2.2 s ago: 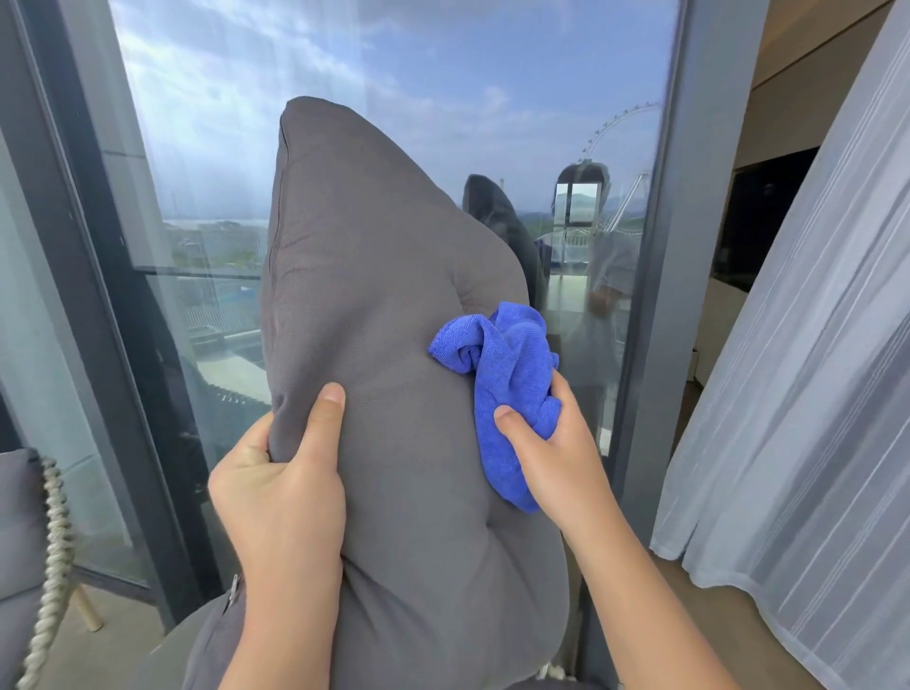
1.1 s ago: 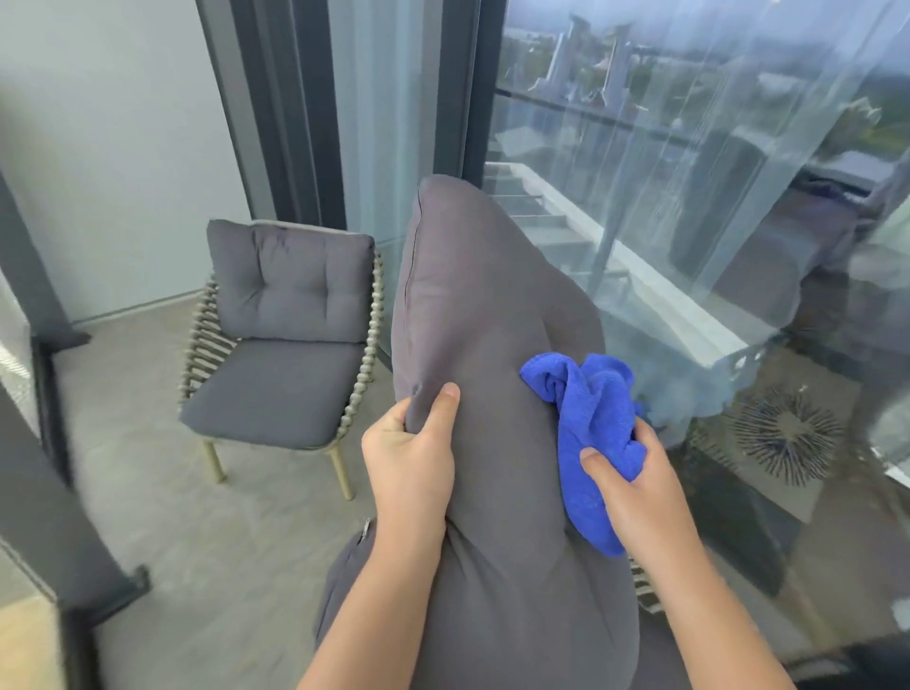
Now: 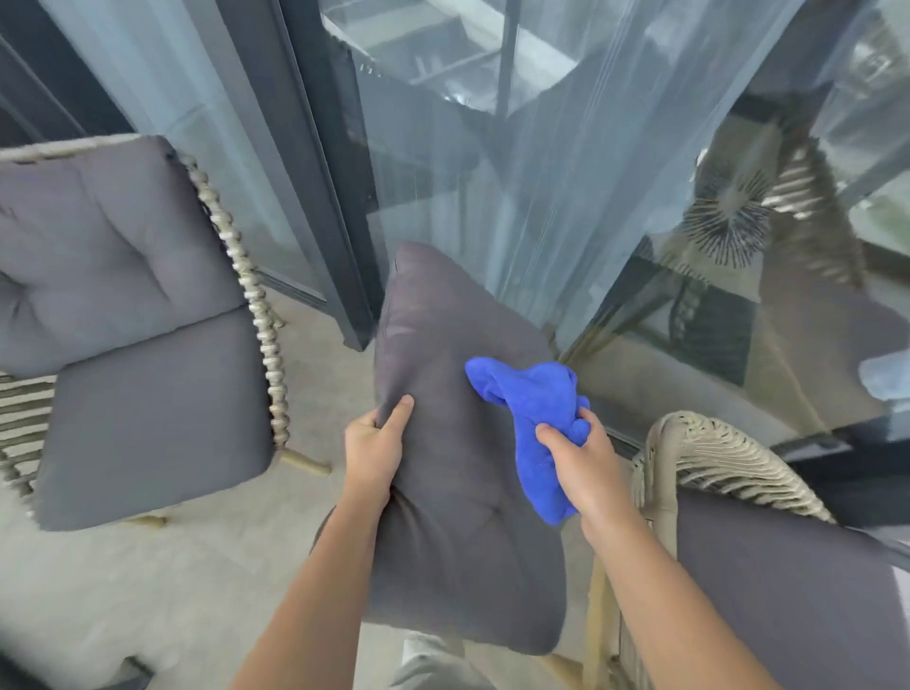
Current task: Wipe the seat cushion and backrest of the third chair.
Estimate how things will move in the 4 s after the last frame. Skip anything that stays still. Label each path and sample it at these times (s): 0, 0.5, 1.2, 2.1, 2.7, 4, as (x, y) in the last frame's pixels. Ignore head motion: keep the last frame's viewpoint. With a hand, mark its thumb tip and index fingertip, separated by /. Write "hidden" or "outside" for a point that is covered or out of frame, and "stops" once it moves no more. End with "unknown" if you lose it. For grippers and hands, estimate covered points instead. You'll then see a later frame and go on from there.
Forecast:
grey tufted back cushion: (462, 455) (508, 444) (493, 447) stops
blue cleaning cloth: (537, 424) (561, 437) (603, 448) outside outside outside
left hand: (413, 401)/(413, 424) (442, 414)/(443, 438) (473, 383)/(487, 388) outside outside outside
right hand: (545, 428)/(548, 413) (562, 436)/(567, 433) (609, 452)/(611, 445) outside outside outside

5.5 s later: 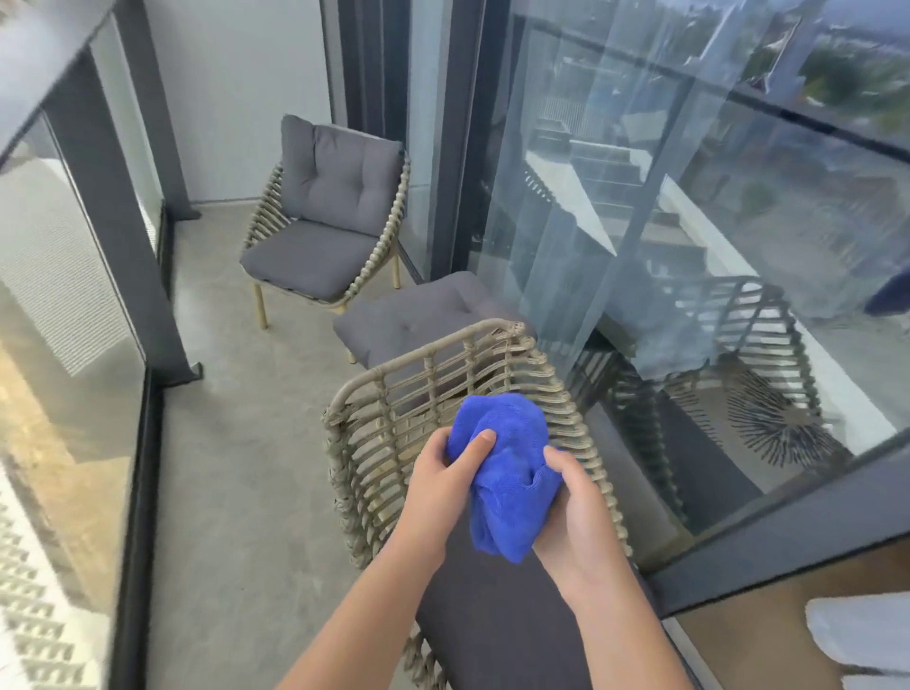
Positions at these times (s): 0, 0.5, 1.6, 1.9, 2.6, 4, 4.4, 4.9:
blue cleaning cloth: (505, 467) (579, 452) (539, 505) (488, 519) (434, 497) (504, 458) (454, 490) (403, 537)
left hand: (496, 433)/(486, 436) (568, 434)/(564, 442) (475, 544)/(462, 534) (463, 556)/(434, 541) (449, 564)/(422, 560) (447, 567)/(415, 566) stops
right hand: (533, 452)/(507, 451) (601, 441)/(576, 437) (538, 511)/(532, 497) (488, 530)/(485, 514) (443, 507)/(437, 495) (511, 474)/(513, 464) (460, 510)/(455, 501) (416, 556)/(401, 537)

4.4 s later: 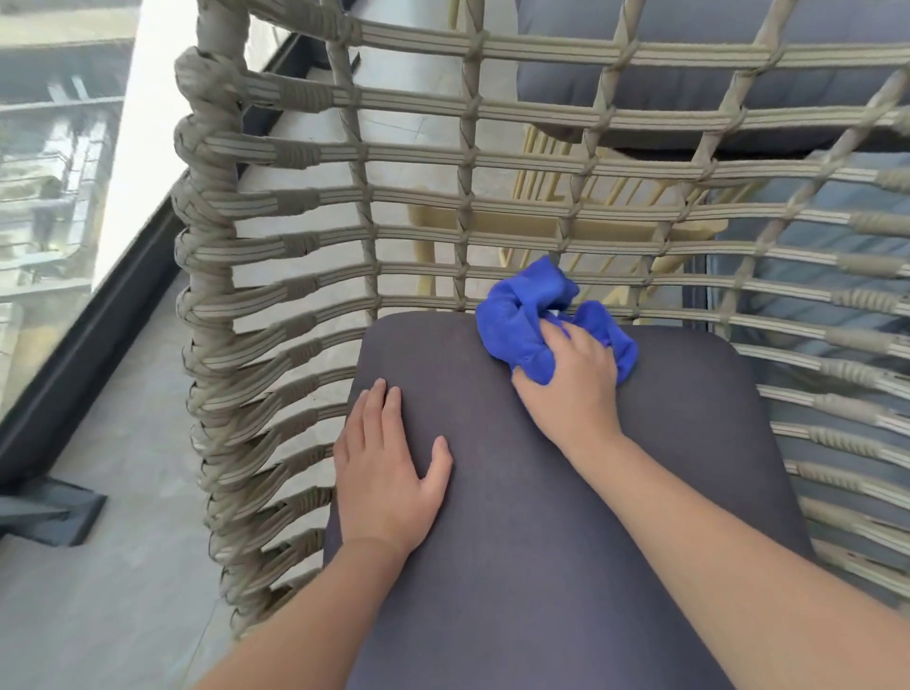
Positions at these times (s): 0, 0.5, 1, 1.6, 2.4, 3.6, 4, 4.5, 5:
blue cleaning cloth: (540, 324) (395, 334) (612, 350) (716, 392) (372, 388) (737, 423) (526, 414) (343, 430) (355, 426)
left hand: (436, 437)/(391, 395) (436, 439)/(385, 395) (435, 437)/(387, 392) (425, 471)/(381, 417) (388, 471)/(369, 437) (398, 469)/(356, 434) (371, 481)/(353, 449) (327, 496)/(318, 478) (301, 524)/(316, 516)
right hand: (527, 362)/(531, 348) (396, 380)/(392, 333) (621, 404)/(635, 348) (681, 449)/(714, 406) (381, 439)/(370, 386) (713, 486)/(731, 445) (496, 490)/(527, 427) (328, 503)/(336, 450) (349, 498)/(343, 437)

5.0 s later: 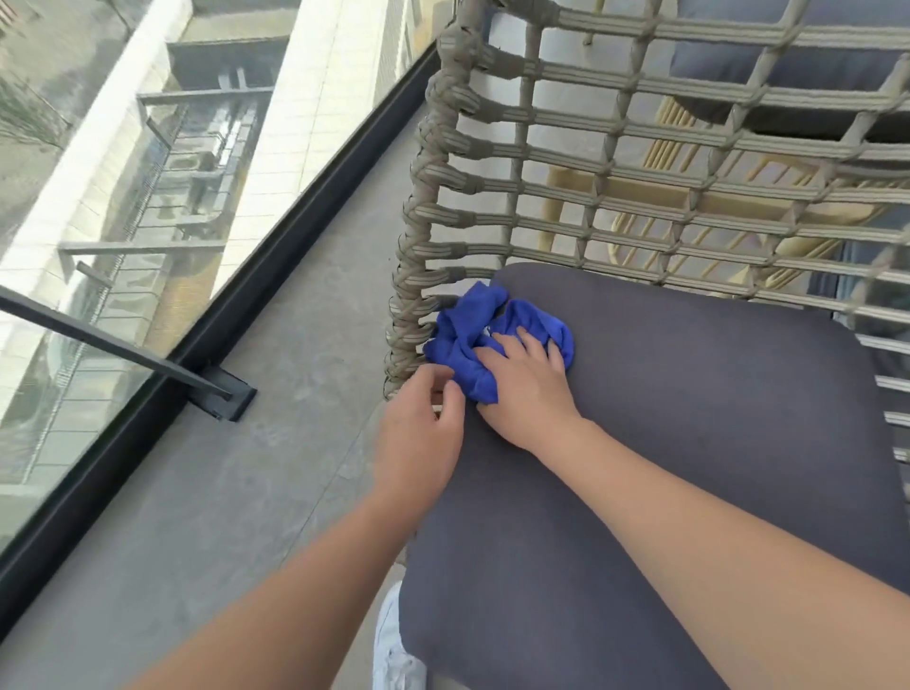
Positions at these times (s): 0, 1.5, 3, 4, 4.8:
blue cleaning cloth: (486, 336) (458, 432) (761, 633) outside (846, 406)
left hand: (451, 383)/(460, 382) (408, 446)/(394, 441) (758, 673)/(764, 680) (696, 487)/(689, 444) (700, 482)/(694, 438)
right hand: (475, 389)/(473, 344) (438, 499)/(456, 460) outside/(747, 632) outside (837, 440)/(855, 429)

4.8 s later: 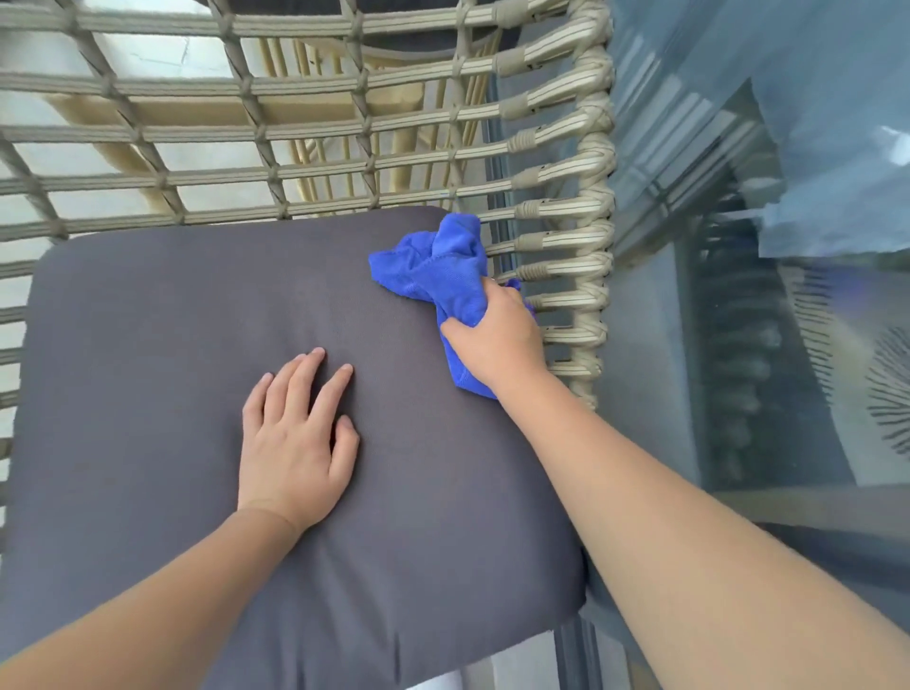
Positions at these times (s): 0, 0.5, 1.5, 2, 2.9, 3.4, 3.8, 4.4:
blue cleaning cloth: (448, 285) (497, 438) (418, 227) (409, 261) (497, 479) (495, 500) (361, 495) (109, 390)
left hand: (339, 415)/(336, 371) (338, 420)/(334, 375) (339, 423)/(338, 377) (335, 416)/(333, 373) (334, 448)/(329, 391) (298, 533)/(298, 466) (177, 563)/(176, 496) outside
right hand: (449, 319)/(465, 302) (490, 496)/(512, 448) (425, 238)/(438, 222) (408, 302)/(421, 261) (479, 546)/(516, 487) (473, 579)/(506, 518) (349, 575)/(365, 506) (128, 441)/(131, 356)

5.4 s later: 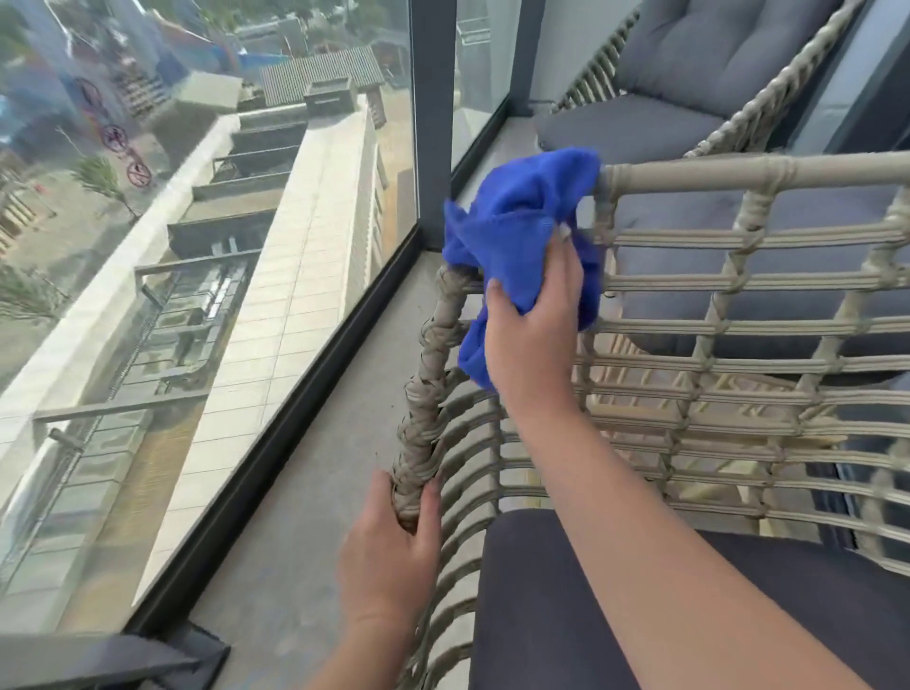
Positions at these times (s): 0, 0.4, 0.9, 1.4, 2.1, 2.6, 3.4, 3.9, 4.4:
blue cleaning cloth: (519, 242) (450, 372) (500, 440) (502, 461) (470, 503) (516, 443) (498, 345) (515, 374) (486, 514)
left hand: (428, 484)/(407, 508) (379, 469)/(362, 494) (437, 479)/(413, 509) (436, 480)/(415, 502) (432, 481)/(412, 512) (425, 482)/(417, 505) (426, 481)/(415, 499) (429, 480)/(418, 502) (430, 479)/(415, 507)
right hand: (494, 285)/(537, 233) (438, 420)/(447, 368) (476, 471)/(474, 456) (462, 484)/(465, 489) (440, 541)/(428, 511) (487, 459)/(496, 448) (476, 333)/(466, 326) (509, 390)/(504, 369) (454, 536)/(453, 527)

